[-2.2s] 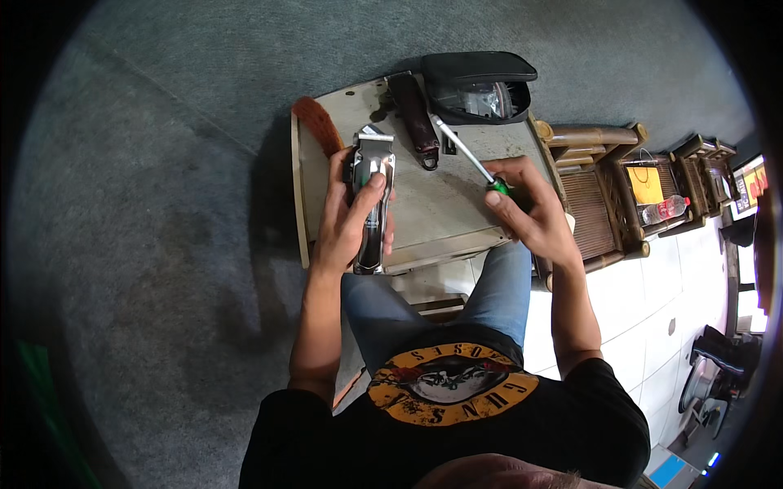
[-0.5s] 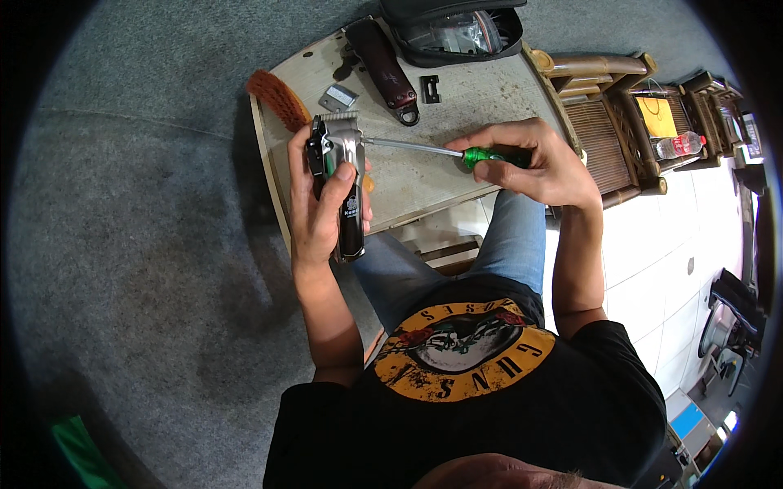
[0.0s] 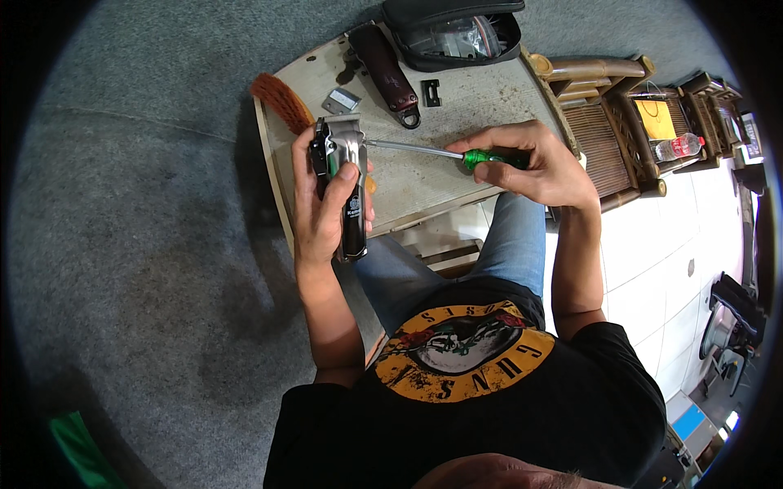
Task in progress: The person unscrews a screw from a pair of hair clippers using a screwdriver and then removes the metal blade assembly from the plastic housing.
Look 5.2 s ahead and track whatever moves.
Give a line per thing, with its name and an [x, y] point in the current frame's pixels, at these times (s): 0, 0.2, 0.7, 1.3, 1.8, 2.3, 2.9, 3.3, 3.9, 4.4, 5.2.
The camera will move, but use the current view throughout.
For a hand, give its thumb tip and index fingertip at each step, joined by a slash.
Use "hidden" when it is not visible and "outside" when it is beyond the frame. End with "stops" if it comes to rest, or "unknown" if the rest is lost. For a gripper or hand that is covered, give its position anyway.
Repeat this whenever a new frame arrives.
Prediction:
green-handled screwdriver: [455, 155] [458, 154] [462, 172] [458, 149] [457, 153] [457, 155] [457, 157] [456, 157] [450, 157] stops
left hand: [352, 163]/[329, 123] [365, 169]/[335, 125] [382, 184]/[350, 130] [369, 171]/[340, 133] [369, 175]/[342, 137] [370, 172]/[341, 135] [368, 173]/[340, 136] [364, 173]/[338, 139] [355, 168]/[336, 138] stops
right hand: [483, 174]/[456, 152] [486, 169]/[456, 149] [476, 185]/[455, 166] [480, 163]/[470, 126] [480, 166]/[474, 123] [480, 170]/[473, 126] [480, 174]/[468, 127] [481, 176]/[466, 122] [476, 173]/[455, 118] [473, 174]/[452, 122] [471, 162]/[447, 115]

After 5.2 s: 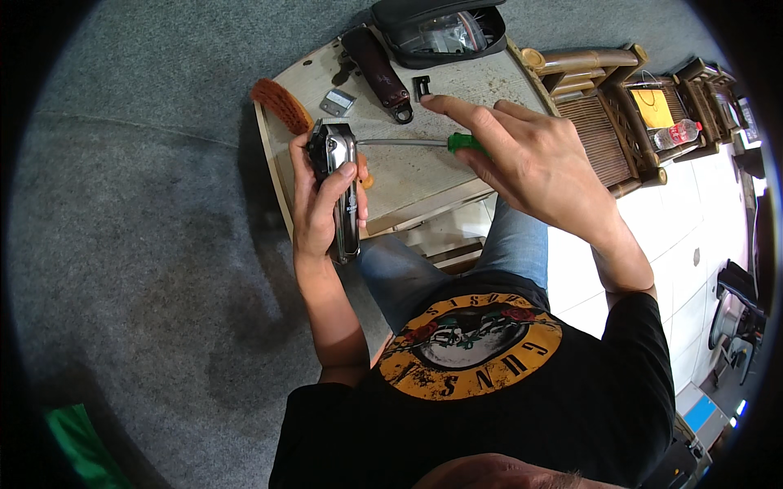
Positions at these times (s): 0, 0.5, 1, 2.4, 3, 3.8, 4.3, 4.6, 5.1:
green-handled screwdriver: [442, 143] [441, 141] [442, 142] [445, 133] [377, 124] [371, 131] [388, 94] [409, 104] [440, 147]
left hand: [348, 162]/[334, 133] [349, 162]/[332, 133] [349, 163]/[333, 135] [343, 154]/[330, 134] [349, 161]/[330, 135] [349, 164]/[334, 137] [351, 159]/[330, 132] [347, 155]/[333, 130] [358, 158]/[333, 115]
right hand: [462, 152]/[435, 106] [464, 150]/[433, 102] [462, 150]/[425, 107] [459, 147]/[450, 124] [365, 139]/[373, 133] [376, 153]/[381, 143] [384, 121]/[388, 112] [427, 131]/[426, 102] [465, 165]/[445, 145]

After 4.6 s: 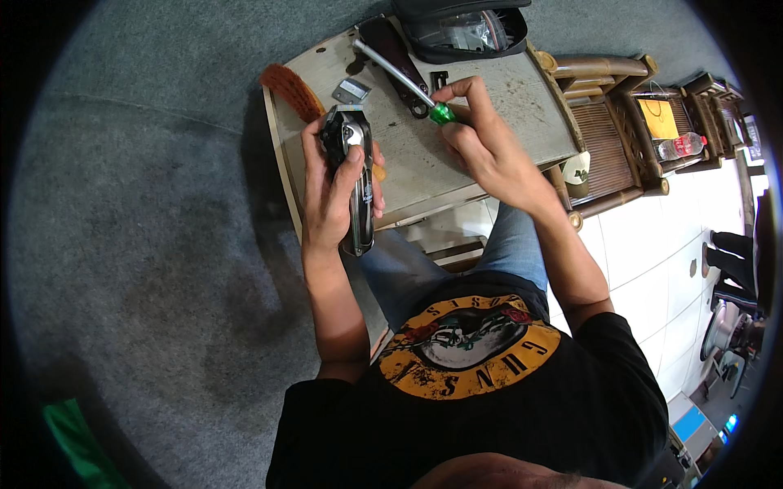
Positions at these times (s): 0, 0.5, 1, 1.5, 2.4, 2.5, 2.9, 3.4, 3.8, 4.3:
green-handled screwdriver: [426, 99] [455, 144] [460, 151] [466, 162] [462, 151] stops
left hand: [361, 146]/[346, 121] [372, 151]/[347, 105] [378, 156]/[353, 104] [384, 159]/[357, 99] [330, 147]/[346, 94] [327, 146]/[347, 94] [331, 147]/[339, 94] [332, 146]/[345, 95] [333, 146]/[353, 101] [332, 145]/[355, 101]
right hand: [443, 127]/[443, 98] [480, 164]/[460, 142] [478, 168]/[458, 146] [491, 173]/[463, 159] [486, 171]/[469, 101] [491, 170]/[473, 100] [490, 171]/[476, 97] [495, 162]/[476, 95] [494, 169]/[474, 102] [489, 163]/[475, 94]

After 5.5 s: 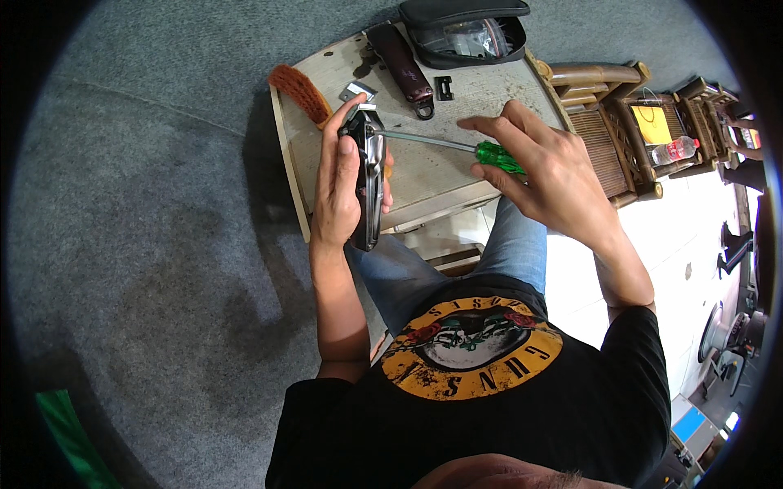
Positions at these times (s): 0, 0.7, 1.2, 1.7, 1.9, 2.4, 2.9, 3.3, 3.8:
green-handled screwdriver: [466, 148] [398, 131] [390, 108] [387, 109] [404, 104] [454, 133] [454, 134] [454, 133] [459, 130]
left hand: [343, 136]/[362, 100] [350, 136]/[359, 99] [359, 142]/[359, 105] [362, 142]/[360, 104] [353, 137]/[359, 102] [339, 131]/[348, 98] [340, 133]/[349, 98] [342, 132]/[350, 99] [352, 133]/[357, 98]
right hand: [483, 167]/[476, 127] [395, 146]/[391, 124] [390, 136]/[397, 123] [392, 137]/[397, 119] [401, 132]/[406, 109] [475, 148]/[457, 131] [476, 150]/[456, 133] [477, 149]/[457, 133] [478, 141]/[465, 121]

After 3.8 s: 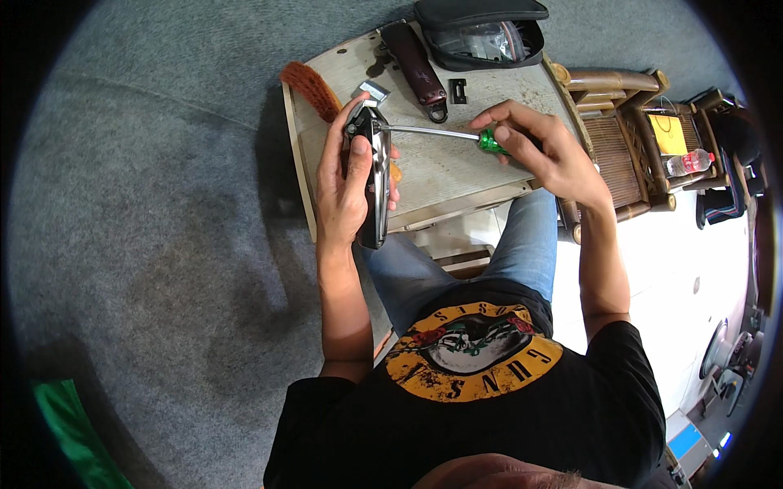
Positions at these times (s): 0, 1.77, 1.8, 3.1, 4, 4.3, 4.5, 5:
silver and black hair clipper: [374, 174] [365, 169] [366, 168] [294, 169] [293, 175] [293, 174] [299, 171] [354, 117]
green-handled screwdriver: [470, 136] [457, 145] [456, 144] [451, 171] [446, 179] [444, 180] [448, 193] [477, 189]
left hand: [359, 136]/[367, 99] [342, 124]/[352, 95] [343, 126]/[353, 96] [241, 176]/[277, 128] [248, 197]/[302, 148] [254, 197]/[303, 147] [278, 197]/[307, 143] [350, 138]/[327, 85]
right hand: [488, 148]/[477, 126] [482, 162]/[467, 140] [482, 162]/[466, 141] [479, 184]/[467, 165] [478, 186]/[462, 169] [476, 189]/[466, 173] [472, 202]/[467, 188] [491, 202]/[475, 181]

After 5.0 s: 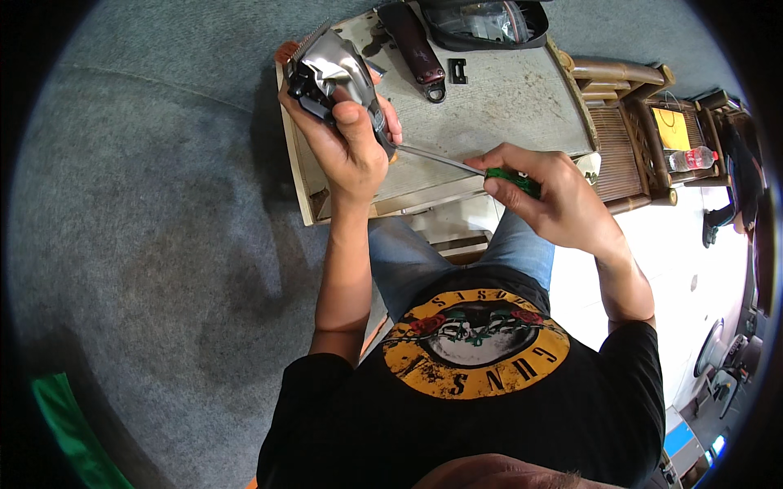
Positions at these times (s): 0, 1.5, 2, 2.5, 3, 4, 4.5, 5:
silver and black hair clipper: [346, 93] [328, 96] [325, 97] [324, 97] [321, 100] [317, 106] [317, 106] [319, 122]
green-handled screwdriver: [476, 171] [469, 154] [469, 153] [470, 153] [468, 152] [434, 122] [379, 135] [393, 96]
left hand: [341, 114]/[319, 61] [297, 97]/[308, 72] [298, 97]/[302, 73] [297, 97]/[298, 71] [292, 96]/[292, 73] [276, 92]/[298, 81] [266, 95]/[312, 83] [275, 108]/[314, 90]
right hand: [490, 186]/[474, 163] [494, 168]/[481, 125] [493, 168]/[479, 124] [496, 163]/[478, 116] [488, 164]/[467, 114] [443, 143]/[446, 120] [396, 154]/[403, 135] [404, 120]/[416, 104]

